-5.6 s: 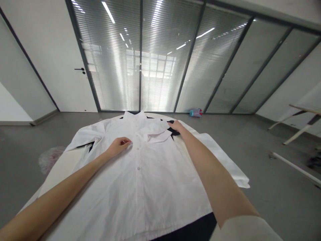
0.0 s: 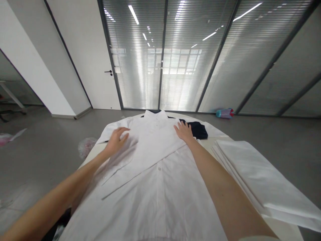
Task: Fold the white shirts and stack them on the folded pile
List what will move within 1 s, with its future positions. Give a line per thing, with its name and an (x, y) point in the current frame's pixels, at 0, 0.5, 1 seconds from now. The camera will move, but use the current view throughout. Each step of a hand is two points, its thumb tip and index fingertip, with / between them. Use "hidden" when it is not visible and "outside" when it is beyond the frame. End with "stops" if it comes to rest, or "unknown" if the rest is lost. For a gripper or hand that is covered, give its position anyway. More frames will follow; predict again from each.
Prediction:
right hand: (174, 126)/(178, 123) (175, 127)/(177, 127) (172, 127)/(171, 125)

